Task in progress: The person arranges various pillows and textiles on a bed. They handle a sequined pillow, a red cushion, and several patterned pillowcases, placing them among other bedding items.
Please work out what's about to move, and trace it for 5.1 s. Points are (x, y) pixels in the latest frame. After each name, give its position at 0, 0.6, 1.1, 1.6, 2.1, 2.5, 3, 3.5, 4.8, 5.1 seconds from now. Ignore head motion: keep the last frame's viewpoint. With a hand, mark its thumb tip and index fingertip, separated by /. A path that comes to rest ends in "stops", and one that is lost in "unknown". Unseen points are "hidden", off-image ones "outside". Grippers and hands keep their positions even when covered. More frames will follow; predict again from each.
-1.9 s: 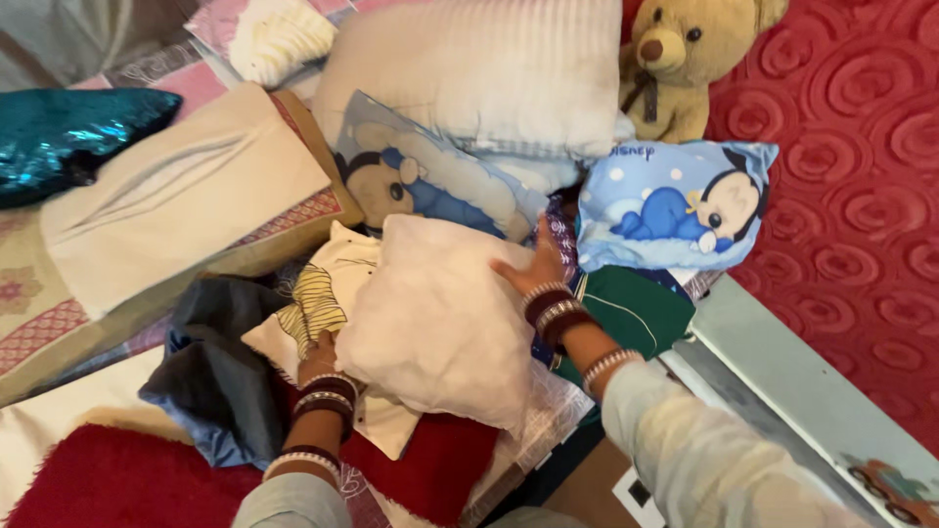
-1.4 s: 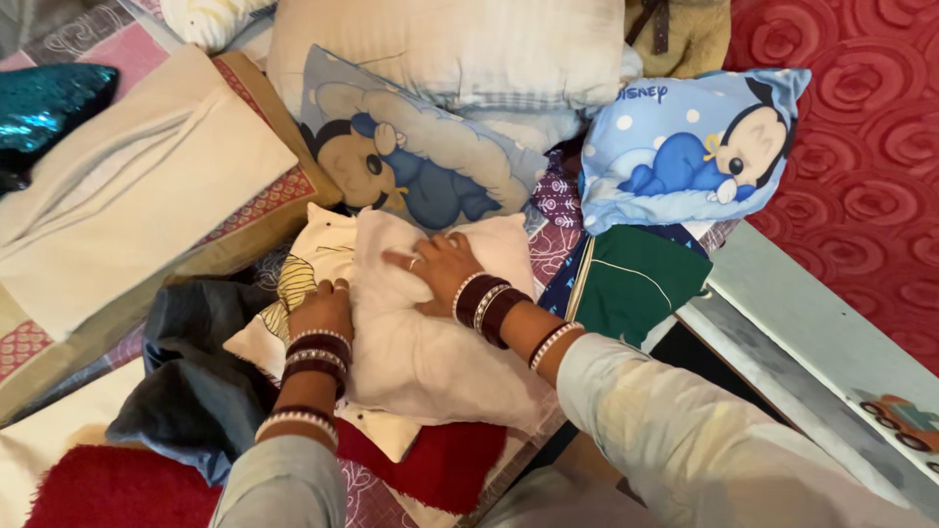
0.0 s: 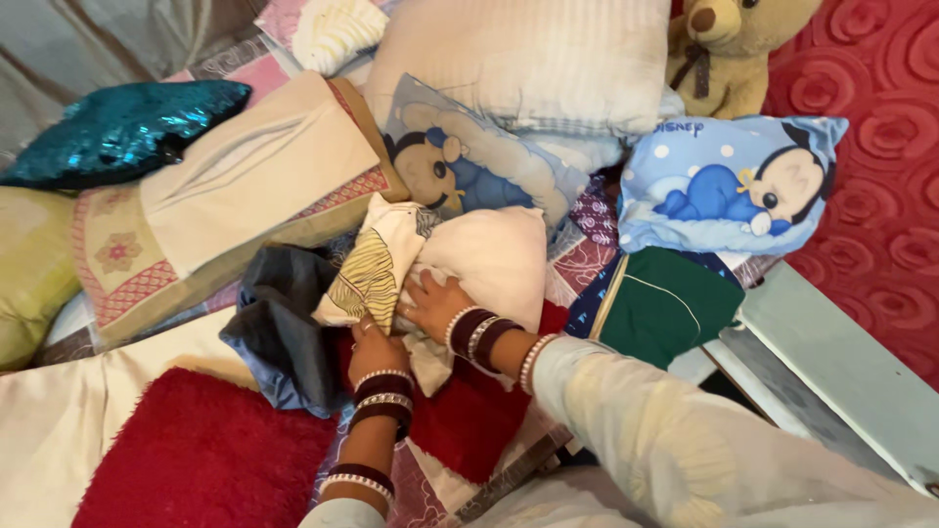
white cushion insert: (487, 276) (470, 333) (447, 340) (432, 367) (385, 386) (366, 408) (336, 395) (395, 364) (436, 326) (441, 309)
leaf-print cushion cover: (374, 279) (382, 273) (378, 252) (350, 265) (307, 292) (295, 316) (215, 316) (296, 339) (418, 264) (422, 261)
left hand: (391, 336)/(369, 313) (393, 357)/(382, 343) (395, 273)/(386, 264) (385, 304)/(378, 294) (347, 312)/(328, 324) (322, 357)/(288, 349) (259, 332)/(213, 339) (365, 355)/(323, 347) (370, 336)/(355, 338) (363, 322)/(338, 311)
right hand: (425, 326)/(404, 306) (450, 295)/(452, 249) (434, 281)/(451, 243) (392, 310)/(408, 260) (356, 363)/(371, 324) (336, 347)/(346, 305) (301, 359)/(296, 343) (313, 333)/(317, 324) (417, 393)/(380, 342) (422, 367)/(396, 323)

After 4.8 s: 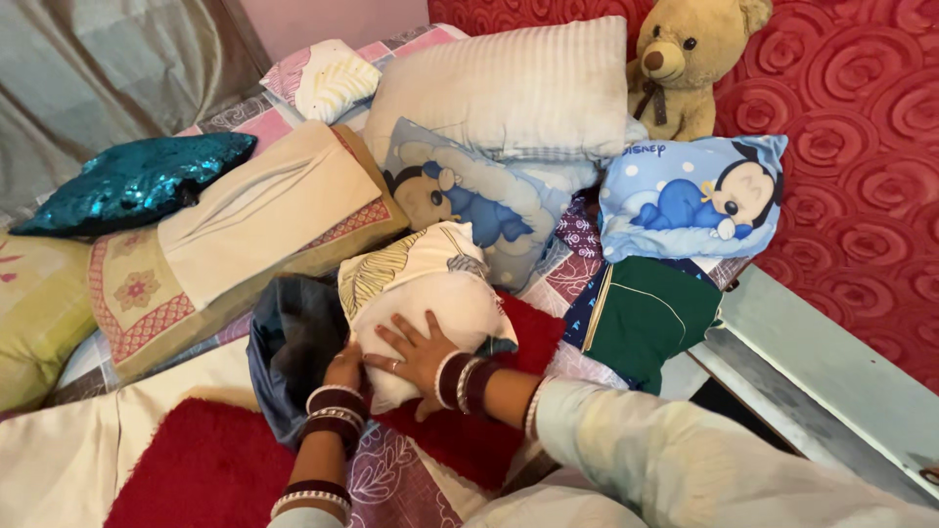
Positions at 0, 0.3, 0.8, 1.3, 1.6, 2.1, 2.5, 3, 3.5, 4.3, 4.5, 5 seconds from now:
white cushion insert: (430, 326) (435, 311) (437, 286) (439, 313) (441, 304) (466, 292) (424, 296) (361, 302) (376, 308) (433, 303) (437, 300) hidden
leaf-print cushion cover: (411, 279) (414, 276) (400, 288) (397, 296) (394, 290) (396, 267) (392, 279) (388, 271) (387, 276) (390, 292) (392, 292) (402, 317)
left hand: (366, 350)/(351, 355) (359, 337)/(334, 329) (379, 325)/(370, 326) (382, 345)/(368, 336) (388, 330)/(373, 322) (397, 333)/(390, 326) (343, 333)/(331, 327) (387, 346)/(367, 327) (398, 346)/(380, 344) (394, 347)/(386, 344) (400, 352)/(397, 345) (375, 347)/(361, 322)
right hand: (414, 390)/(378, 343) (418, 367)/(393, 325) (406, 298)/(399, 264) (405, 372)/(388, 357) (412, 370)/(395, 346) (404, 334)/(409, 319) (386, 311)/(383, 299) (375, 316)/(371, 293) (383, 304)/(370, 288) (426, 355)/(397, 343) (416, 368)/(403, 350) (452, 337)/(449, 320)

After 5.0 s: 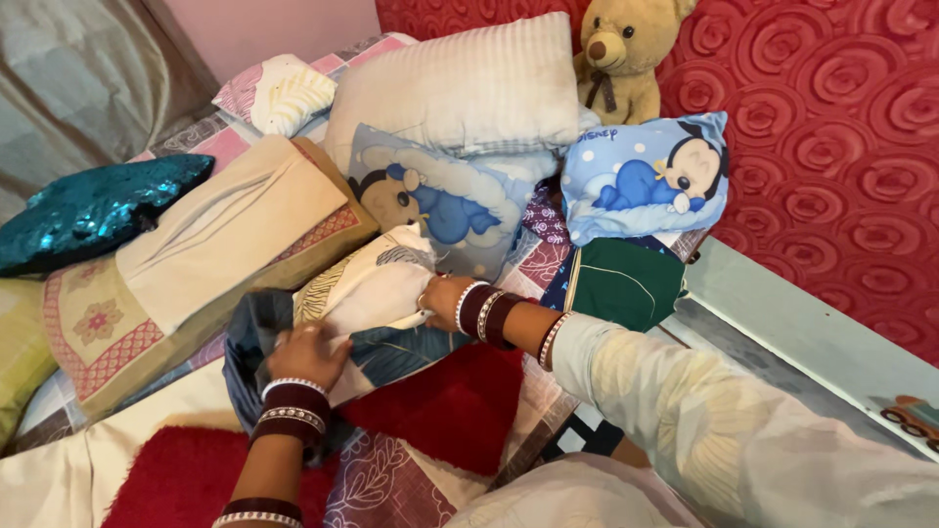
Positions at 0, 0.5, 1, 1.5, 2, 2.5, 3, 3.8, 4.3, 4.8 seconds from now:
left hand: (352, 343)/(336, 320) (409, 361)/(396, 349) (346, 330)/(337, 329) (346, 379)/(334, 380) (402, 334)/(360, 298) (404, 316)/(367, 297) (390, 332)/(348, 317) (325, 336)/(325, 331) (390, 353)/(360, 333) (356, 332)/(331, 321)
right hand: (429, 325)/(425, 309) (462, 307)/(446, 300) (402, 297)/(386, 280) (386, 271)/(389, 271) (402, 318)/(393, 294) (394, 311)/(381, 289) (401, 284)/(415, 262) (391, 373)/(382, 373) (397, 350)/(372, 326) (355, 313)/(338, 295)

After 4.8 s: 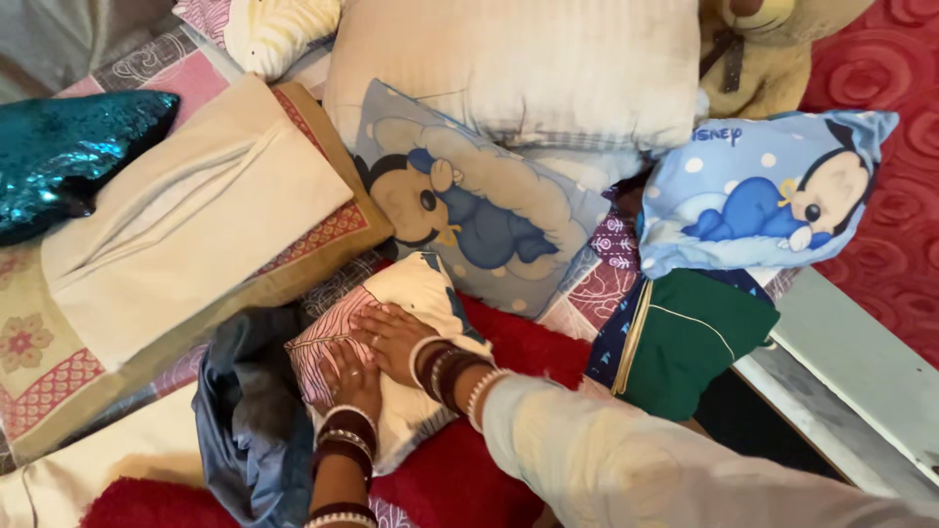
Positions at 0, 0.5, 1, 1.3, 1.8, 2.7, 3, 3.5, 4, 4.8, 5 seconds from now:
leaf-print cushion cover: (389, 355) (394, 378) (357, 360) (402, 366) (405, 387) (405, 375) (405, 381) (395, 370) (391, 381) (416, 419) (420, 422)
left hand: (376, 358)/(346, 340) (379, 429)/(327, 433) (306, 401)/(327, 385) (376, 439)/(374, 435) (383, 424)/(369, 402) (466, 345)/(459, 325) (429, 353)/(419, 339) (387, 386)/(274, 339) (278, 291)/(266, 282) (342, 380)/(317, 367) (357, 390)/(338, 376)
right hand: (376, 355)/(356, 328) (424, 367)/(451, 308) (379, 436)/(300, 470) (456, 440)/(407, 445) (459, 386)/(459, 380) (497, 367)/(501, 333) (461, 375)/(472, 333) (374, 261)/(333, 218) (316, 426)/(302, 365) (350, 395)/(353, 384) (357, 378)/(368, 370)

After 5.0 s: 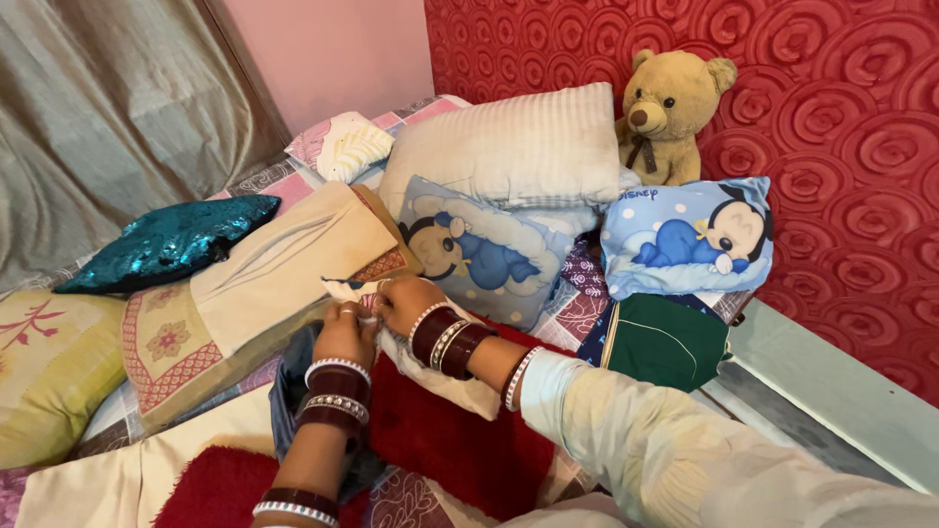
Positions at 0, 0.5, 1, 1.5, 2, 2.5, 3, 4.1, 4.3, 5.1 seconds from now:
leaf-print cushion cover: (418, 349) (410, 353) (413, 360) (348, 257) (436, 349) (429, 336) (429, 348) (310, 361) (248, 291) (74, 361)
left hand: (378, 326)/(367, 315) (362, 346)/(349, 337) (367, 341)/(362, 335) (344, 312)/(340, 303) (410, 355)/(394, 338) (447, 374)/(398, 347) (401, 358)/(355, 358) (236, 306)/(232, 291) (111, 335)/(45, 350) (2, 375)/(78, 365)
right hand: (380, 307)/(387, 305) (421, 290)/(427, 289) (431, 293)/(439, 284) (417, 272)/(420, 241) (432, 374)/(421, 352) (439, 367)/(428, 320) (410, 331)/(409, 303) (353, 307)/(339, 261) (302, 245)/(295, 225) (36, 276)/(113, 215)

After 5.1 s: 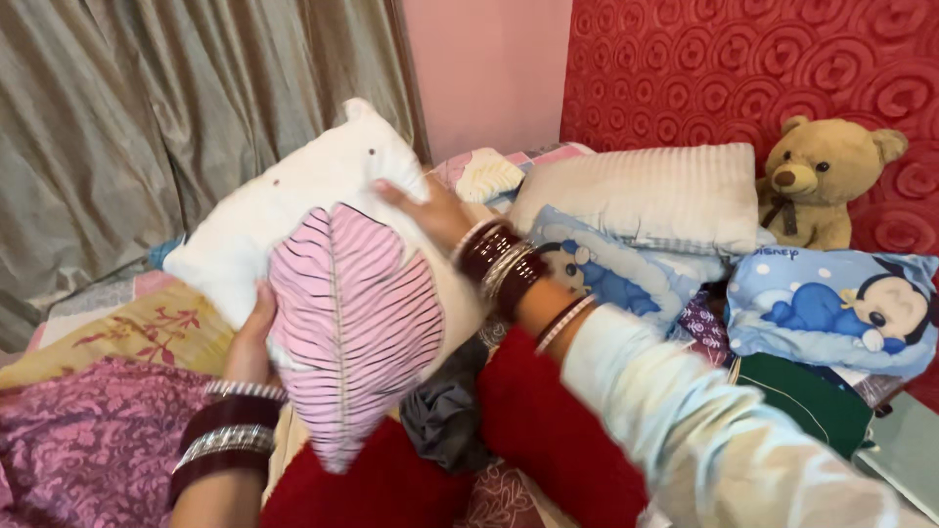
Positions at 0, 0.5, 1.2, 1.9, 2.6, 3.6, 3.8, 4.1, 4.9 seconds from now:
leaf-print cushion cover: (335, 279) (352, 299) (323, 263) (333, 271) (326, 278) (287, 275) (297, 278) (224, 300) (222, 259)
left hand: (286, 279)/(314, 290) (281, 274)/(302, 291) (279, 255)/(292, 243) (271, 295)/(271, 277) (291, 271)/(283, 259) (247, 310)/(207, 343) (235, 319)/(234, 324) (147, 325)/(145, 320) (162, 333)/(154, 321)
right hand: (362, 203)/(385, 176) (402, 215)/(413, 209) (384, 268)/(380, 203) (379, 226)/(369, 215) (367, 199)/(361, 173) (323, 252)/(327, 197) (334, 235)/(323, 212) (307, 261)/(295, 259) (272, 259)/(278, 250)

